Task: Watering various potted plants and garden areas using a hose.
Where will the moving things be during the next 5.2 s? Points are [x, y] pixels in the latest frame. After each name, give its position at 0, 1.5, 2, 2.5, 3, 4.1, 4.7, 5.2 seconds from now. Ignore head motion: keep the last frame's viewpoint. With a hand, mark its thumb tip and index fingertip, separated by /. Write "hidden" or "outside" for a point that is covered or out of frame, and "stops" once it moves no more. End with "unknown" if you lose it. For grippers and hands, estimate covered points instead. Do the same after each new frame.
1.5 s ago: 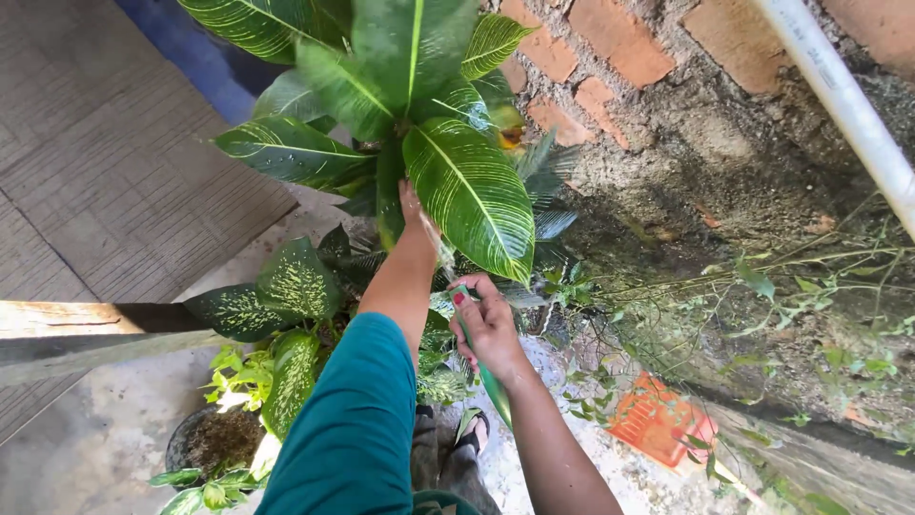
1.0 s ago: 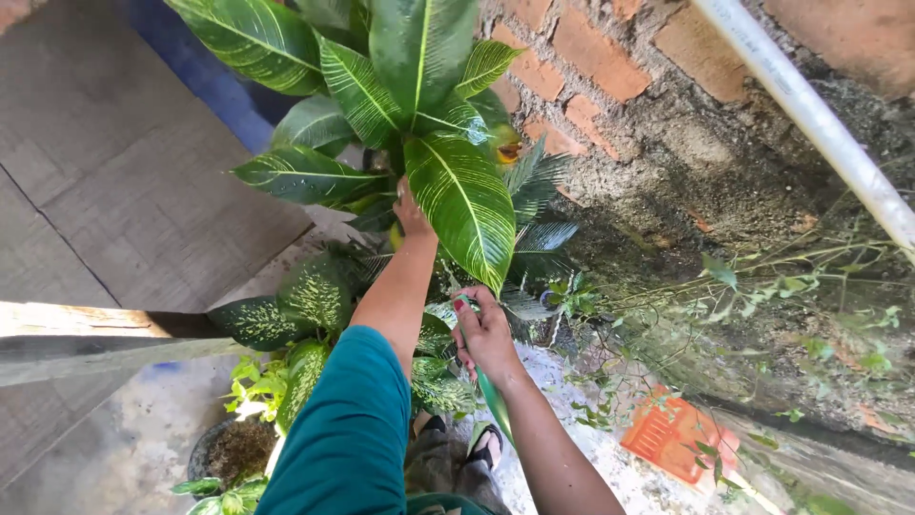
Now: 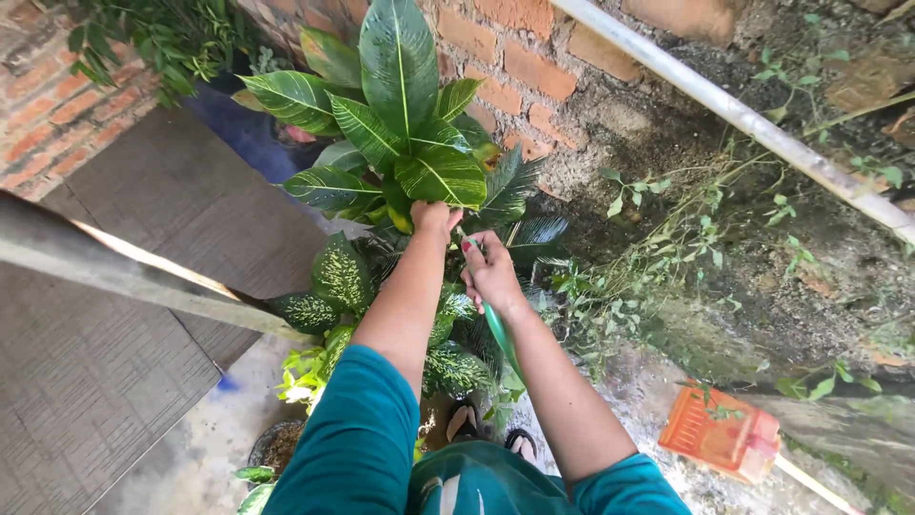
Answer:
green garden hose: [495, 326] [515, 349] [512, 351] [524, 344] [547, 350] [528, 433] [522, 501] [546, 503]
left hand: [443, 205]/[433, 196] [448, 185]/[456, 194] [455, 180]/[444, 177] [460, 177]/[447, 178] [488, 199]/[486, 182] [461, 322]/[467, 302] [490, 451]/[521, 438] [528, 484]/[559, 486]
right hand: [467, 248]/[465, 245] [480, 258]/[480, 259] [478, 263]/[478, 264] [495, 258]/[495, 257] [524, 262]/[524, 263] [487, 345]/[487, 346] [482, 385]/[485, 385] [519, 418]/[524, 414]

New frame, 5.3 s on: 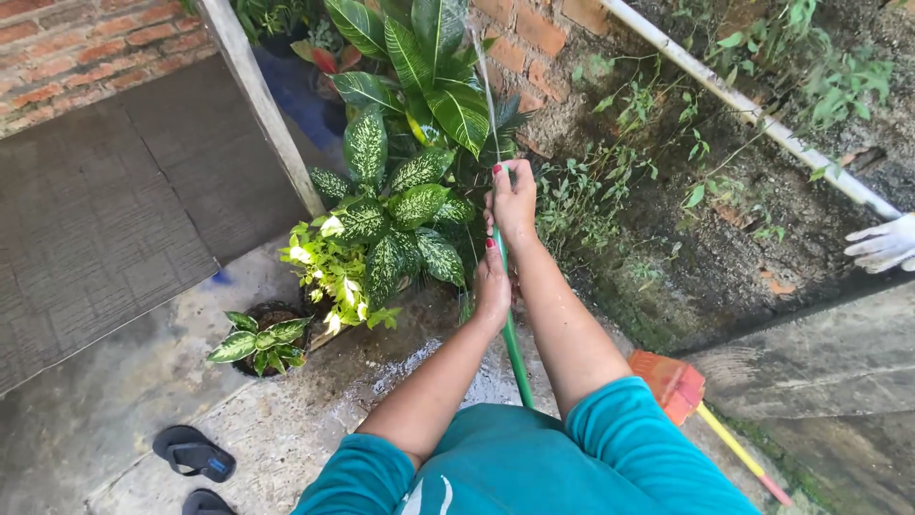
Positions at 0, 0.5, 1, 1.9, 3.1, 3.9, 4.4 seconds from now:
green garden hose: [500, 255] [505, 266] [510, 267] [524, 261] [522, 272] [524, 280] [523, 291]
left hand: [490, 242]/[510, 264] [492, 254]/[511, 280] [498, 259]/[516, 284] [514, 253]/[530, 283] [510, 264]/[530, 290] [515, 270]/[531, 300] [513, 282]/[529, 312]
right hand: [496, 167]/[498, 171] [499, 182]/[501, 185] [505, 190]/[507, 192] [524, 185]/[525, 189] [516, 198]/[516, 198] [525, 210]/[526, 213] [519, 225]/[520, 228]

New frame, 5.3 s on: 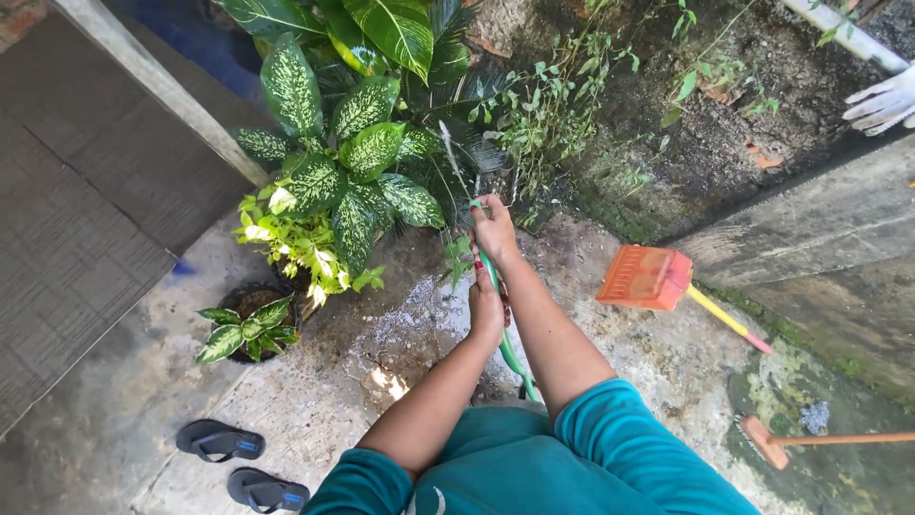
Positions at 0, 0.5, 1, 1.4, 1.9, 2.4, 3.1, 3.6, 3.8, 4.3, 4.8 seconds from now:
green garden hose: [489, 270] [526, 289] [553, 308] [549, 322] [542, 334] [538, 332] [572, 331] [603, 337] [596, 343] [590, 368] [609, 366]
left hand: [479, 266]/[501, 290] [514, 286]/[536, 308] [541, 304]/[565, 325] [538, 313]/[561, 337] [530, 324]/[554, 350] [525, 325]/[550, 353] [563, 325]/[580, 357] [594, 328]/[605, 364] [587, 335]/[597, 370] [582, 359]/[588, 396] [600, 362]/[610, 399]
right hand: [473, 209]/[473, 206] [505, 226]/[505, 224] [530, 247]/[528, 245] [531, 253]/[529, 251] [522, 259]/[521, 255] [518, 261]/[516, 259] [569, 258]/[569, 259] [608, 259]/[608, 259] [608, 265]/[607, 263] [615, 290]/[615, 289] [618, 291]/[617, 291]

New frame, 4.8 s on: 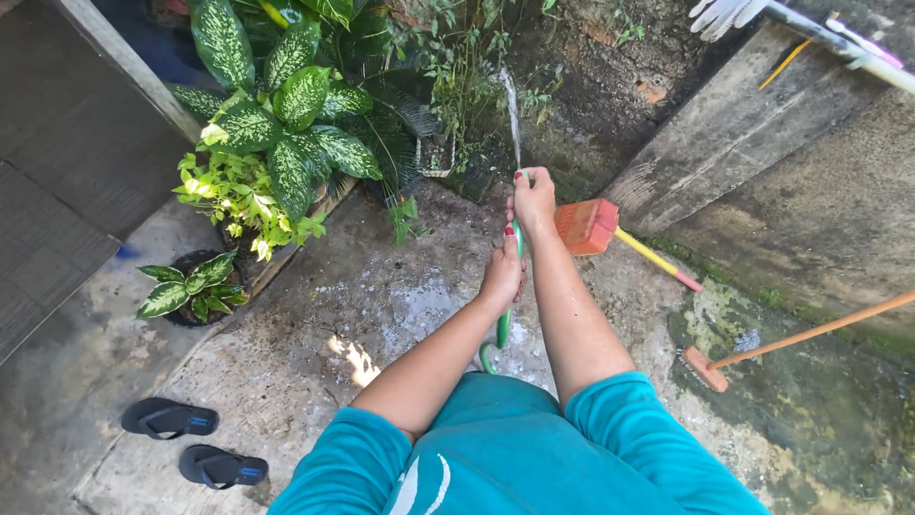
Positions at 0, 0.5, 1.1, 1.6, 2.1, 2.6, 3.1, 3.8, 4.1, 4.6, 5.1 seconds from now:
green garden hose: [518, 240] [524, 253] [514, 251] [508, 251] [507, 253] [506, 252] [505, 252] [511, 249] [523, 234] [555, 253] [598, 257]
left hand: [507, 231]/[520, 268] [516, 246]/[533, 278] [504, 245]/[522, 278] [498, 244]/[517, 278] [497, 248]/[514, 280] [496, 248]/[515, 281] [494, 246]/[515, 278] [501, 244]/[519, 277] [512, 228]/[528, 264] [547, 247]/[561, 283] [586, 249]/[594, 283]
right hand: [518, 174]/[518, 175] [515, 189]/[514, 191] [503, 185]/[502, 186] [501, 182]/[499, 182] [500, 185]/[499, 188] [497, 188]/[496, 190] [493, 186]/[493, 189] [500, 188]/[500, 191] [524, 163]/[523, 164] [556, 184]/[555, 185] [619, 177]/[616, 175]

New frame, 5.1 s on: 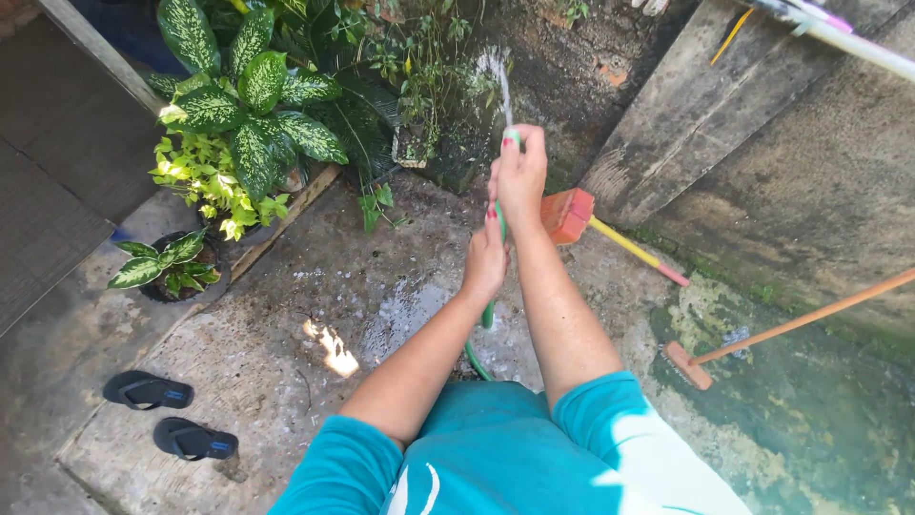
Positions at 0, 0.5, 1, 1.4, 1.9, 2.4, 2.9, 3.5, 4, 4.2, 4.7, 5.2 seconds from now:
green garden hose: [500, 222] [530, 138] [519, 86] [473, 89] [449, 176] [439, 292] [409, 306] [372, 324] [376, 292] [388, 293] [380, 279] [369, 278]
left hand: [490, 214]/[505, 251] [520, 177]/[541, 199] [497, 123]/[516, 63] [443, 134]/[475, 82] [425, 214]/[456, 178] [419, 322]/[443, 291] [385, 342]/[418, 306] [355, 360]/[399, 334] [335, 334]/[401, 312] [352, 325]/[401, 323] [356, 313]/[392, 317] [348, 308]/[386, 316]
right hand: [510, 138]/[509, 136] outside unknown

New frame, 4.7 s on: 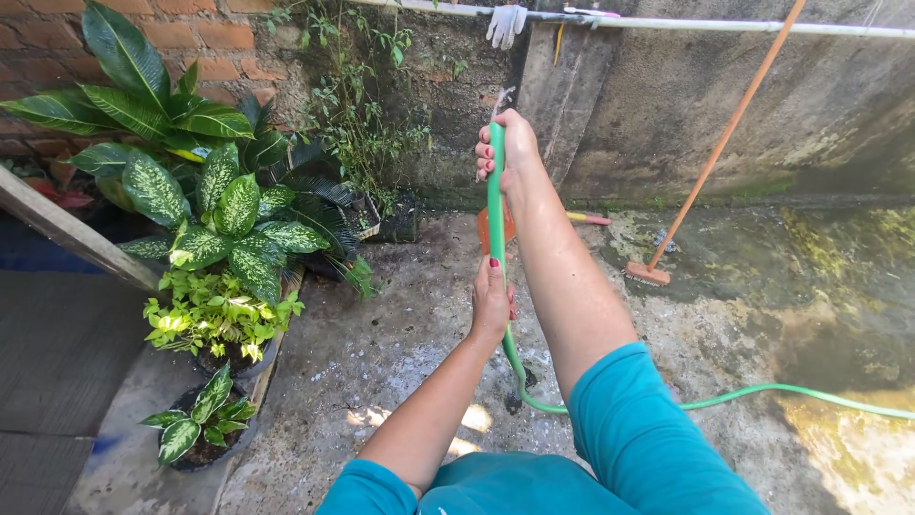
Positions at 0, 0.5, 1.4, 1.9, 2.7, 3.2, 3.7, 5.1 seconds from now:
green garden hose: [496, 229] [500, 220] [502, 201] [558, 269] [714, 385] [739, 391] [747, 388] [682, 362]
left hand: [494, 258]/[511, 258] [497, 247]/[514, 250] [498, 226]/[519, 230] [542, 288]/[555, 312] [694, 394]/[706, 404] [731, 404]/[736, 420] [731, 400]/[737, 413] [668, 374]/[679, 391]
right hand: [495, 115]/[490, 136] [500, 94]/[486, 103] [505, 70]/[507, 75] [605, 170]/[603, 176] [806, 346]/[795, 347] [815, 353]/[805, 348] [828, 330]/[814, 323] [748, 291]/[738, 288]

